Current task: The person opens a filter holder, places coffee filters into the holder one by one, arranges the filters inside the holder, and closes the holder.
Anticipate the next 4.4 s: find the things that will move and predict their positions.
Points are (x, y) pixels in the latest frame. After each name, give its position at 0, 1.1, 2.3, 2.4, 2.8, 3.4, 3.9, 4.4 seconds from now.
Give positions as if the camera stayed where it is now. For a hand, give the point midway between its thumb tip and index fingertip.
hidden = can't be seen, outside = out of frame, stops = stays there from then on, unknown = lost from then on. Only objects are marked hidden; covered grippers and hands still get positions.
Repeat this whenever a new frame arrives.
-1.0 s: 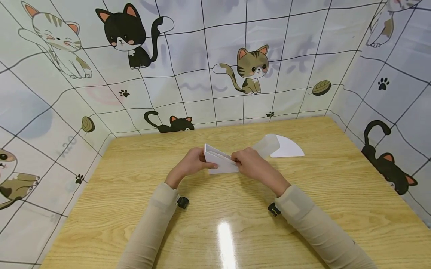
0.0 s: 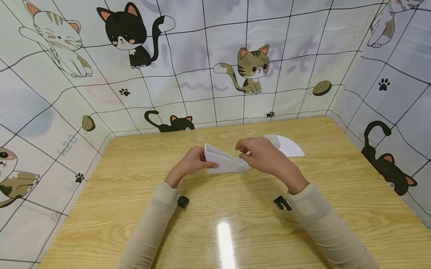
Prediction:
right hand: (240, 154) (272, 129) (292, 132) (293, 133) (298, 139) (299, 145) stops

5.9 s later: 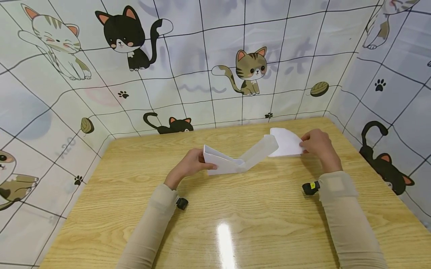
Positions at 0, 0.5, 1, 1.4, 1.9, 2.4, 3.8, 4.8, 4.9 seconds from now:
white paper coffee filter: (286, 143) (285, 135) (282, 128) (279, 125) (277, 123) (274, 121) (257, 124) (234, 138) (232, 138)
right hand: (304, 142) (303, 136) (301, 129) (300, 126) (298, 123) (295, 122) (278, 123) (256, 135) (254, 136)

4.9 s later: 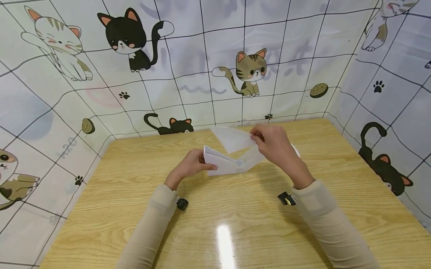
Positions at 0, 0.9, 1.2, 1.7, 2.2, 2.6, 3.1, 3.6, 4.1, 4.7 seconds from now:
white paper coffee filter: (232, 139) (225, 148) (223, 150) (223, 150) (223, 151) (223, 151) (223, 151) (223, 152) (222, 154) (221, 155)
right hand: (254, 137) (244, 145) (242, 146) (241, 148) (240, 149) (240, 151) (240, 152) (240, 153) stops

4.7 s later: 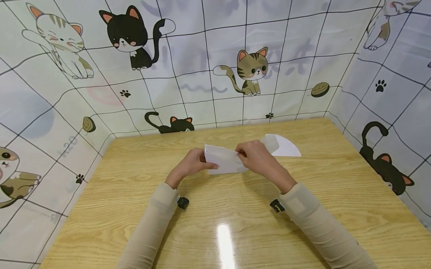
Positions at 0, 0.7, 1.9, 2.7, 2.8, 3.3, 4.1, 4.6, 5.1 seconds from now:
right hand: (239, 155) (240, 156) (238, 157) (235, 158) (234, 158) (235, 160) (236, 163) (238, 161) (240, 153)

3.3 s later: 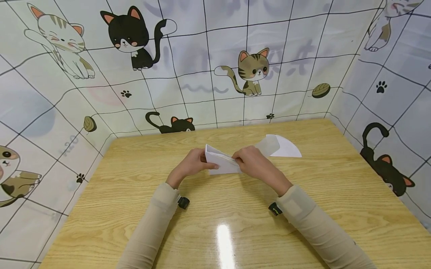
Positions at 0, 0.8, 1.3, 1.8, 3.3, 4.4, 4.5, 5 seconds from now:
right hand: (236, 160) (237, 163) (239, 161) (242, 154) (286, 127) (298, 142) (298, 144) (298, 149)

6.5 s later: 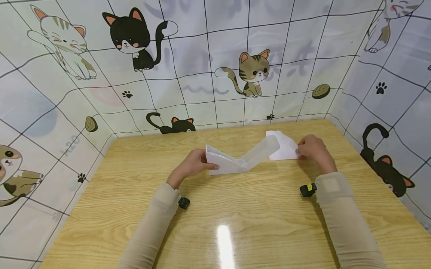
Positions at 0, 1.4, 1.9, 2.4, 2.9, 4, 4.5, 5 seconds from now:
white paper coffee filter: (283, 146) (285, 134) (284, 128) (283, 125) (281, 123) (274, 119) (270, 119) (266, 121)
right hand: (302, 149) (303, 139) (303, 134) (302, 131) (301, 129) (296, 124) (292, 124) (288, 126)

